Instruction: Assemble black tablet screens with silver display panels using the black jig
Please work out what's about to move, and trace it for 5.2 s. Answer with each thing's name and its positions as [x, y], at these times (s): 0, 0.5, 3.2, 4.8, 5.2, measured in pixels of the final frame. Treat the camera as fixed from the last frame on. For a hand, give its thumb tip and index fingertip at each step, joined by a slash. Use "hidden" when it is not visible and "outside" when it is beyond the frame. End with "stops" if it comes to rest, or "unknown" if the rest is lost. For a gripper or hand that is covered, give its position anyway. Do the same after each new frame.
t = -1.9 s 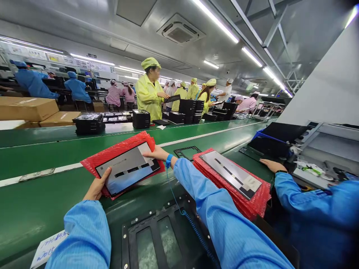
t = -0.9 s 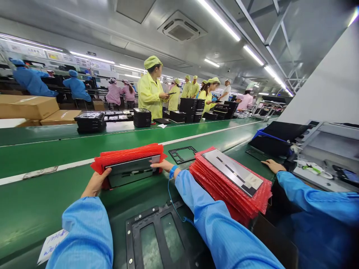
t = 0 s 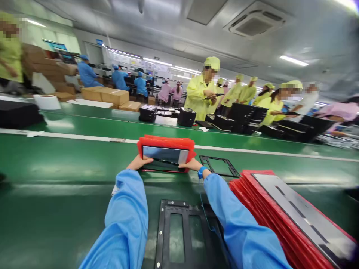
stack of panels in red bubble sleeves: [166, 152] [205, 169] [301, 221] stops
black plastic tablet frame: [219, 166] [219, 166] [219, 166] [183, 172] [208, 219]
silver-backed black display panel: [165, 158] [200, 168] [304, 214] stops
left hand: [154, 160]/[153, 159] [178, 161]/[178, 158] outside [158, 162]/[162, 165] [159, 203]/[164, 197]
right hand: [179, 168]/[180, 158] [221, 176]/[224, 161] [352, 247]/[347, 253] [221, 206]/[219, 205] [235, 203]/[228, 200]

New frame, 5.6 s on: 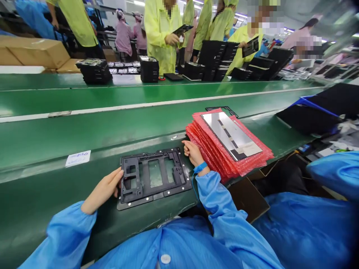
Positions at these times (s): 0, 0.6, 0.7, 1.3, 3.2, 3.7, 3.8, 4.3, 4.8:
black plastic tablet frame: [151, 174] [146, 175] [142, 178] [142, 178] [142, 178] [142, 178] [142, 178] hidden hidden
silver-backed black display panel: [231, 135] [231, 135] [231, 135] [231, 135] [236, 130] [176, 191] [154, 214] [145, 175] [149, 177]
left hand: [125, 171]/[128, 168] [131, 174]/[132, 171] [120, 168]/[123, 165] [114, 168]/[116, 159] [113, 174]/[112, 169] unknown
right hand: [184, 142]/[182, 142] [182, 144]/[181, 144] [182, 145]/[180, 144] [181, 148]/[181, 146] [264, 129]/[260, 134] [209, 171]/[205, 172] [186, 182]/[183, 183] [169, 173]/[170, 163] [168, 176]/[175, 160]

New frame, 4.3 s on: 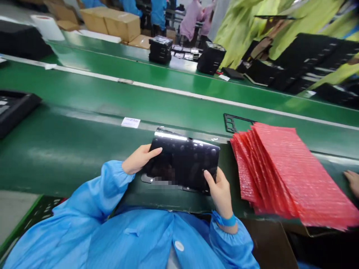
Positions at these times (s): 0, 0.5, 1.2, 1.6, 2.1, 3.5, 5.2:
silver-backed black display panel: [182, 161] [183, 165] [184, 165] [184, 164] [183, 164] [177, 163] [177, 157]
left hand: [162, 148]/[165, 149] [159, 156]/[159, 147] [159, 157]/[158, 150] [159, 157]/[158, 149] [158, 159]/[156, 149] [164, 166]/[155, 148] [155, 160]/[157, 156]
right hand: [207, 171]/[208, 162] [202, 173]/[212, 161] [201, 174]/[210, 162] [201, 173]/[211, 162] [201, 172]/[210, 161] [181, 167]/[184, 152] [209, 170]/[203, 164]

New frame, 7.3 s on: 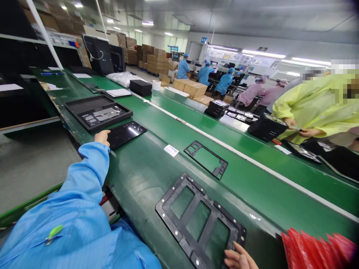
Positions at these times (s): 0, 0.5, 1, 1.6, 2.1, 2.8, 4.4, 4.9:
black plastic tablet frame: [206, 159] [206, 159] [201, 181] [195, 209] [189, 214] [190, 220] stops
red bubble wrap sleeve: outside outside outside outside outside outside [143, 145] [141, 151]

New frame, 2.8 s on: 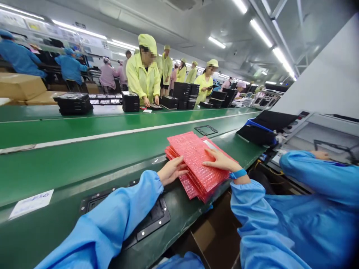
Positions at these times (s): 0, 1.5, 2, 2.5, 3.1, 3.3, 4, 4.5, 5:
red bubble wrap sleeve: [197, 157] outside outside stops
silver-backed black display panel: hidden hidden [98, 266] [115, 209] [127, 210] stops
left hand: [184, 157]/[189, 158] outside [41, 255]/[41, 207] [79, 220]/[87, 211] [89, 221]/[89, 208] [91, 219]/[91, 207] [90, 223]/[89, 211] [91, 223]/[89, 211] [92, 225]/[91, 214]

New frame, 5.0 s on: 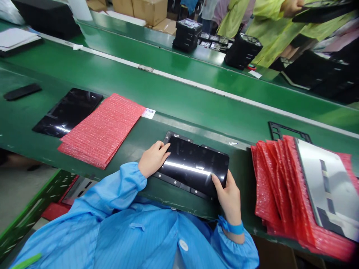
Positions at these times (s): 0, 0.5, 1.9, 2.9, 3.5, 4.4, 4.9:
silver-backed black display panel: [194, 165] [192, 165] [191, 168] [190, 166] [189, 152] [187, 156] [199, 100]
left hand: [168, 153]/[169, 144] [169, 153]/[170, 145] [178, 167]/[170, 145] [172, 155]/[168, 141] [160, 137]/[160, 128] [168, 156]/[167, 145] [189, 100]/[187, 95]
right hand: [214, 175]/[223, 165] [212, 175]/[223, 168] [191, 161]/[194, 147] [192, 152]/[193, 144] [233, 176]/[237, 162] [234, 181]/[224, 169] [233, 174]/[228, 170]

